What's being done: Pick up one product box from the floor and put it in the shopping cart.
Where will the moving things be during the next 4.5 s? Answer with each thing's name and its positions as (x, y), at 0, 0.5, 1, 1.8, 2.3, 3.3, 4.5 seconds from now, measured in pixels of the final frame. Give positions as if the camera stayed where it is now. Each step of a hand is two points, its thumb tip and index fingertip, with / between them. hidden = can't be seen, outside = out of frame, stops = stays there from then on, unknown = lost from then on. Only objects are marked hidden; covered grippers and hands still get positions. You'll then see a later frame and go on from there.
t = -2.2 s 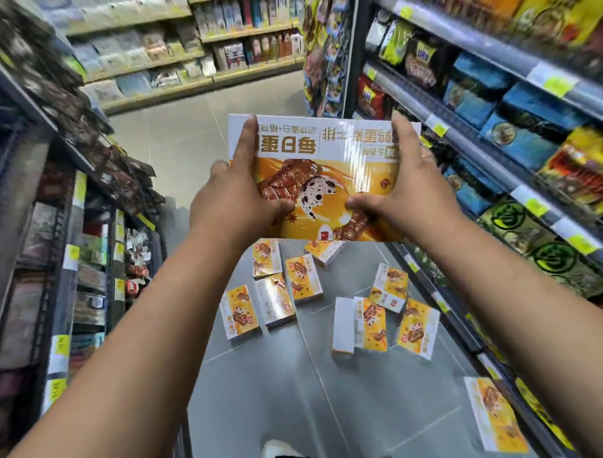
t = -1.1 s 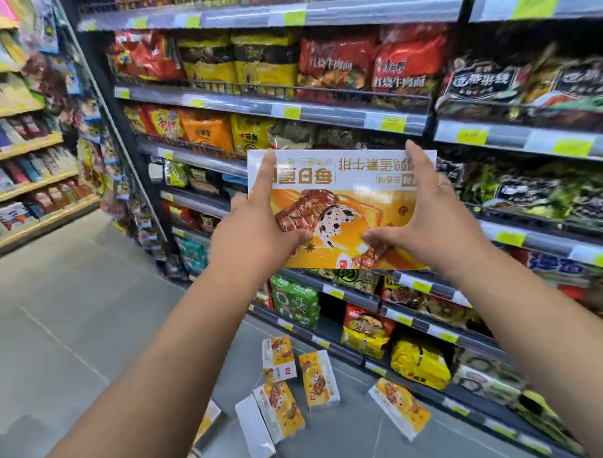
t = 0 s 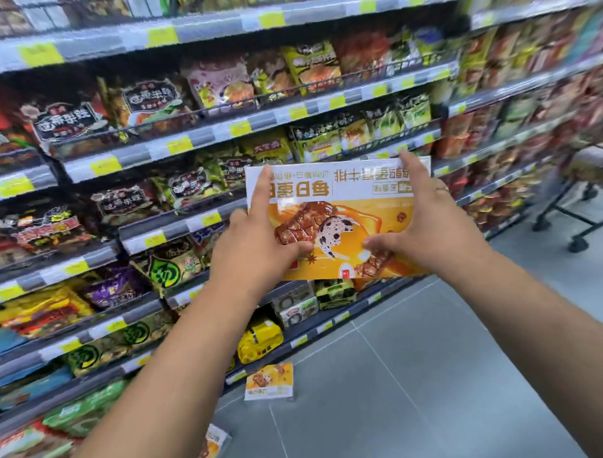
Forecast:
yellow and white snack box: (339, 219) (482, 189) (576, 177) outside outside outside outside
left hand: (314, 242)/(264, 162) (492, 194)/(462, 120) (575, 166)/(556, 106) outside outside outside outside
right hand: (362, 246)/(402, 147) (539, 199)/(601, 112) outside outside outside outside outside

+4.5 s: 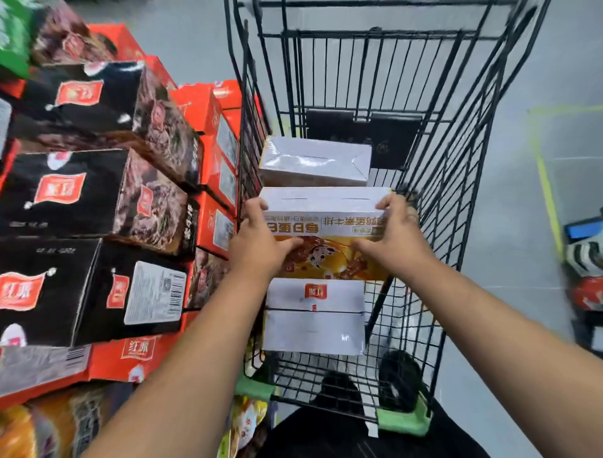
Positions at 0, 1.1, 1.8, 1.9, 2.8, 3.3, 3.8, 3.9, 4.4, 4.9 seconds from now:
yellow and white snack box: (324, 231) (312, 205) (314, 202) (314, 202) (314, 202) hidden hidden hidden hidden hidden
left hand: (300, 236)/(262, 209) (310, 229)/(290, 190) (592, 338)/outside outside unknown
right hand: (355, 240)/(377, 206) (351, 229)/(364, 202) outside outside unknown

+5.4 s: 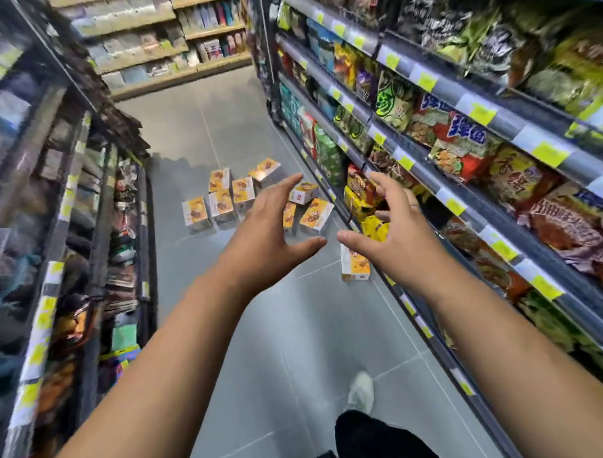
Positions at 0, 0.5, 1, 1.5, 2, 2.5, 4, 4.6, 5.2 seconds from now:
yellow and white snack box: (355, 263) (355, 263) (355, 263) (355, 263) (356, 260) (355, 267) (330, 190) (378, 143) outside
left hand: (327, 234)/(305, 169) (334, 157)/(325, 121) (329, 161)/(335, 141) (339, 211)/(342, 198) (347, 245)/(349, 232) (348, 253)/(347, 239) (312, 172)/(300, 152) (345, 128)/(327, 90) (567, 129)/(550, 24)
right hand: (342, 224)/(370, 164) (346, 158)/(366, 128) (336, 176)/(361, 166) (341, 229)/(359, 227) (347, 262)/(365, 256) (350, 267)/(368, 264) (322, 186)/(353, 173) (362, 151)/(421, 122) (595, 203)/outside

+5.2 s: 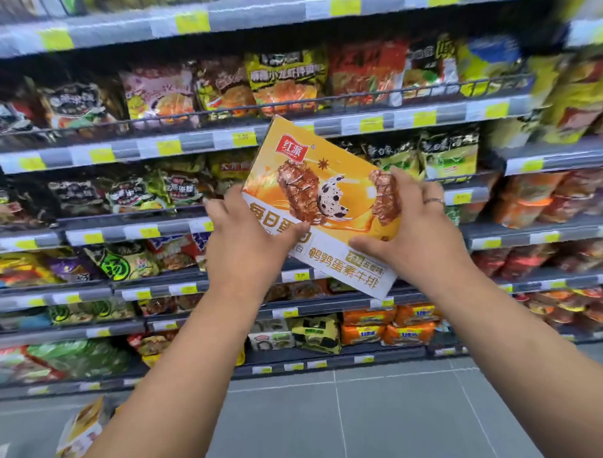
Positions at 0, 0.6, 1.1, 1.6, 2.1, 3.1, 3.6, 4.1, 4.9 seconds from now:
yellow and white snack box: (325, 205) (489, 160) outside outside outside outside outside outside outside
left hand: (313, 221)/(248, 182) (470, 162)/(417, 124) outside outside outside outside outside outside outside
right hand: (355, 240)/(399, 166) (508, 192)/outside outside outside outside outside outside outside outside

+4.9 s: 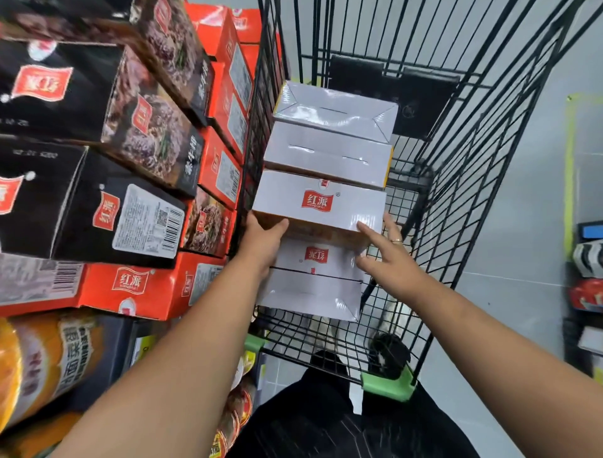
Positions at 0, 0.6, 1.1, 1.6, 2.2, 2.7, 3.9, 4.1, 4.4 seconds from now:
left hand: (294, 216)/(258, 206) (335, 236)/(304, 194) (508, 351)/(497, 278) outside unknown
right hand: (359, 259)/(356, 223) (366, 260)/(391, 219) (518, 379)/(582, 344) outside unknown

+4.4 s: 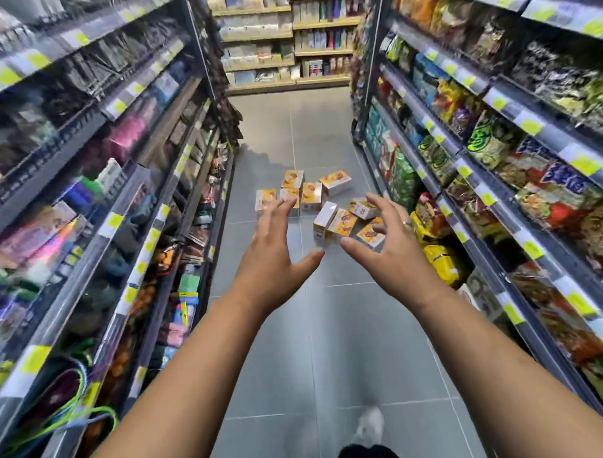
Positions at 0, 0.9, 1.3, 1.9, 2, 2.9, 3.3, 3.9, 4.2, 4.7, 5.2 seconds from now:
yellow and white snack box: (325, 219) (325, 219) (325, 219) (325, 219) (325, 219) (322, 214) (322, 190) (322, 131) (307, 110) (273, 93) (251, 126)
left hand: (320, 249)/(294, 195) (327, 140)/(312, 125) (321, 132)/(310, 123) (325, 178)/(314, 173) (326, 187)/(315, 183) (322, 221)/(316, 210) (319, 197)/(314, 184) (314, 129)/(305, 119) (296, 108)/(285, 94) (271, 90)/(258, 80) (259, 117)/(244, 107)
right hand: (344, 237)/(366, 192) (340, 135)/(349, 121) (331, 131)/(338, 121) (329, 173)/(334, 165) (330, 182)/(334, 174) (325, 208)/(329, 198) (326, 183)/(331, 173) (331, 126)/(333, 113) (316, 103)/(319, 88) (283, 84)/(278, 67) (259, 110)/(234, 87)

